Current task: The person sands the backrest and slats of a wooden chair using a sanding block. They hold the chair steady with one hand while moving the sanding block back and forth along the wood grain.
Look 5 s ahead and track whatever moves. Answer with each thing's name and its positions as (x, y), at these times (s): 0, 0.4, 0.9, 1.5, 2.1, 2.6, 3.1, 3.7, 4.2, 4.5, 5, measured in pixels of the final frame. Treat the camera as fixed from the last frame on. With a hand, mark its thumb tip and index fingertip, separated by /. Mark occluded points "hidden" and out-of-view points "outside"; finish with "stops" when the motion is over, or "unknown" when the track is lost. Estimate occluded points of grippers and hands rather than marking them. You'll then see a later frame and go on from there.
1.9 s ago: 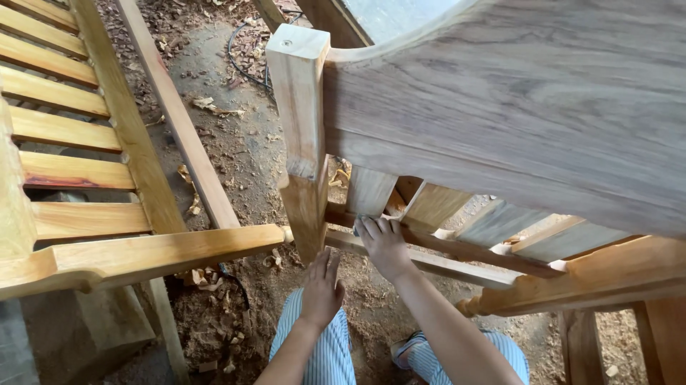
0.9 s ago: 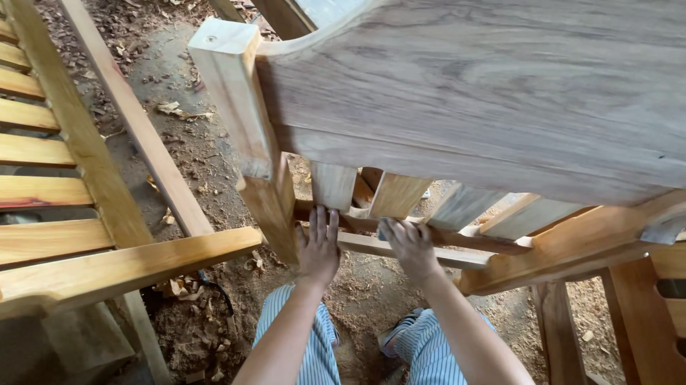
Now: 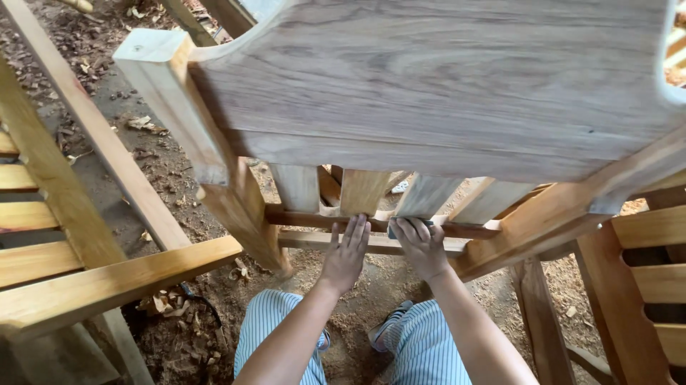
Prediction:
gray sanding block: (399, 228) (436, 227) (463, 239) (470, 234) (445, 233) (466, 263) (459, 271) (490, 223) (509, 221) (495, 207) (476, 216)
unfinished wooden chair backrest with slats: (402, 139) (402, 139) (402, 139) (402, 139) (402, 139) (402, 139) (398, 119) (398, 144) (394, 145) (401, 146) (400, 149)
left hand: (355, 249)/(368, 222) (353, 250)/(367, 222) (404, 254)/(422, 234) (366, 252)/(384, 224) (335, 283)/(335, 254) (316, 123)/(301, 98) (287, 21)/(248, 27) (268, 93)/(226, 74) (252, 88)/(215, 99) (255, 101)/(220, 92) (263, 90)/(229, 87)
right hand: (404, 237)/(391, 223) (435, 248)/(429, 225) (464, 244)/(476, 228) (486, 227)/(476, 231) (460, 225)/(460, 221) (464, 257)/(466, 257) (460, 270)/(458, 266) (486, 225)/(502, 210) (520, 218)/(517, 214) (522, 192)/(507, 192) (504, 203)/(493, 204)

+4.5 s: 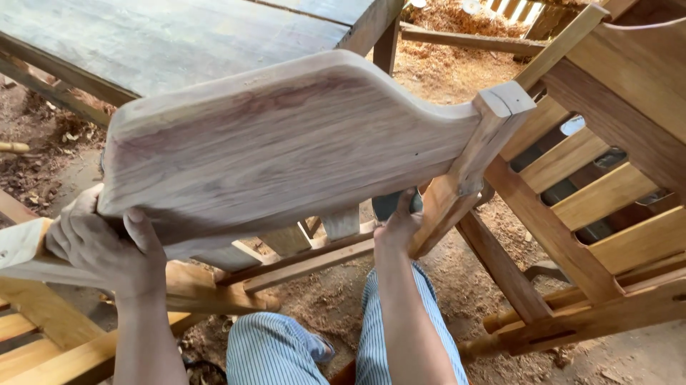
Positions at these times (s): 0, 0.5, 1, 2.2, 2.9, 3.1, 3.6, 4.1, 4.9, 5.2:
gray sanding block: (396, 205) (389, 215) (397, 209) (398, 217) (384, 219) (383, 228) (379, 224) (388, 226) (396, 229) (403, 217)
unfinished wooden chair backrest with slats: (300, 185) (300, 188) (304, 193) (311, 201) (312, 199) (310, 199) (313, 200) (314, 201) stops
left hand: (131, 222)/(107, 218) (133, 212)/(112, 213) (96, 188)/(129, 194) (133, 167)/(138, 187) (147, 155)/(151, 171) (148, 150)/(154, 171) (155, 152)/(159, 167) (160, 151)/(161, 163) (160, 158)/(161, 167) (160, 161)/(159, 180)
right hand: (409, 188)/(403, 189) (406, 198)/(401, 200) (415, 196)/(405, 198) (411, 211)/(405, 209) (396, 208)/(387, 214) (397, 213)/(390, 216) (390, 212)/(383, 215) (402, 214)/(394, 217) (413, 215)/(402, 216) (416, 205)/(405, 206)

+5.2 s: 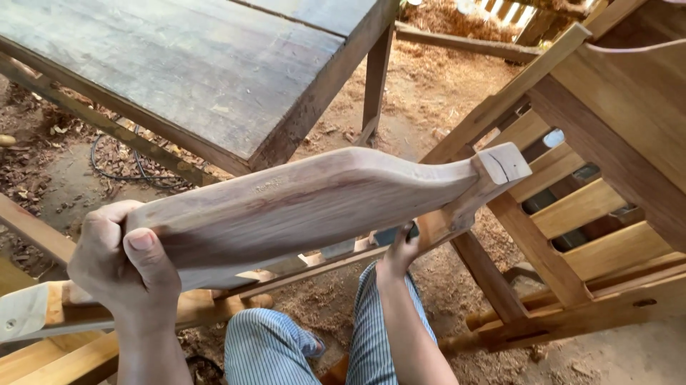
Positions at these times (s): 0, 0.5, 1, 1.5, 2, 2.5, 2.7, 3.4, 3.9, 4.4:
left hand: (137, 236)/(139, 241) (138, 235)/(143, 238) (137, 238)/(141, 235) (141, 224)/(142, 224) (136, 229)/(138, 221) (140, 226)/(142, 225) (142, 229)/(145, 223) (132, 224)/(138, 218) (133, 227)/(138, 223) (135, 229)/(142, 222)

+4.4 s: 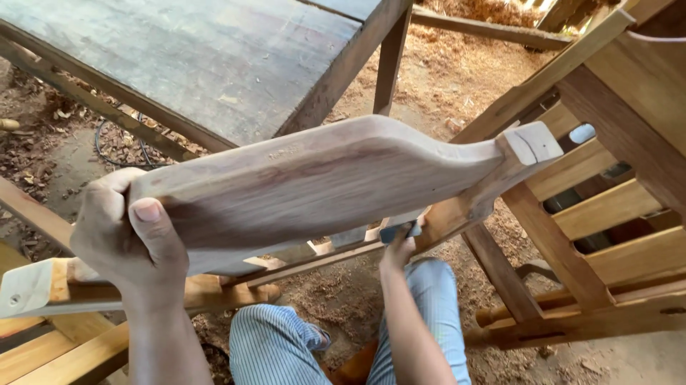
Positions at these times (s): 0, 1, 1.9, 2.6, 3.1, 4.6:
gray sanding block: (399, 231) (393, 232) (353, 230) (347, 235) (351, 233) (342, 225)
unfinished wooden chair backrest with slats: (319, 209) (306, 218) (287, 217) (285, 202) (290, 207) (264, 209)
left hand: (141, 209)/(148, 204) (154, 194)/(158, 189) (141, 188)/(142, 176) (143, 176)/(145, 172) (144, 188)/(151, 180) (135, 185)/(144, 179)
right hand: (407, 220)/(398, 217) (406, 218)/(390, 221) (357, 226)/(351, 228) (349, 231)/(348, 232) (351, 228)/(347, 226) (347, 222)/(343, 223)

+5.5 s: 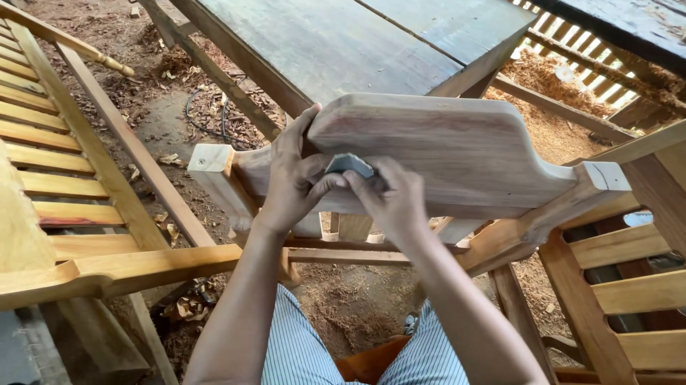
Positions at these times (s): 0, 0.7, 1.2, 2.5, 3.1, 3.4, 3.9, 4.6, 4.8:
gray sanding block: (349, 166) (354, 239) (345, 228) (337, 234) (348, 219) (355, 225) (358, 228) (353, 228) (343, 221)
unfinished wooden chair backrest with slats: (397, 187) (370, 182) (384, 171) (369, 185) (381, 185) (385, 183) (388, 186) (389, 186) (382, 185)
left hand: (349, 185)/(340, 166) (353, 247)/(353, 244) (344, 224)/(345, 231) (336, 232)/(333, 239) (342, 217)/(338, 210) (331, 234)/(345, 227) (319, 236)/(343, 235) (322, 231)/(342, 222) (321, 225)/(335, 212)
right hand: (354, 172)/(362, 163) (456, 83)/(473, 108) (449, 89)/(464, 113) (459, 98)/(475, 122) (455, 101)/(471, 123) (467, 107)/(475, 122) (455, 100)/(471, 120) (467, 105)/(474, 121) (461, 99)/(471, 122)

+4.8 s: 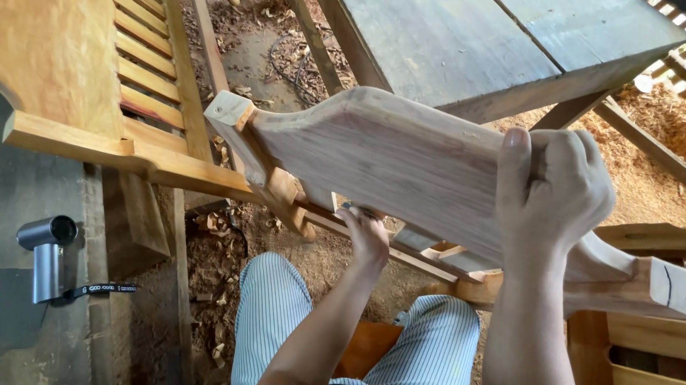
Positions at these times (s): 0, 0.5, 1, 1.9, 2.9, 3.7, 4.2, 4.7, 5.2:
gray sanding block: (358, 210) (367, 215) (362, 217) (364, 216) (362, 213) (367, 213) (365, 222) (362, 205) (365, 209)
unfinished wooden chair backrest with slats: (397, 192) (400, 188) (405, 183) (406, 190) (405, 189) (404, 186) (403, 192) (411, 194) (410, 194)
left hand: (333, 205)/(356, 197) (337, 204)/(359, 205) (340, 208)/(364, 220) (329, 210)/(364, 202) (335, 204)/(357, 203) (338, 202)/(361, 205) (328, 216)/(364, 212) (333, 195)/(360, 192) (321, 196)/(362, 193)
right hand: (523, 132)/(527, 163) (527, 131)/(528, 159) (521, 121)/(524, 150) (516, 122)/(519, 163) (521, 132)/(523, 163) (518, 122)/(519, 154) (506, 123)/(511, 161) (512, 117)/(517, 157) (509, 122)/(516, 158)

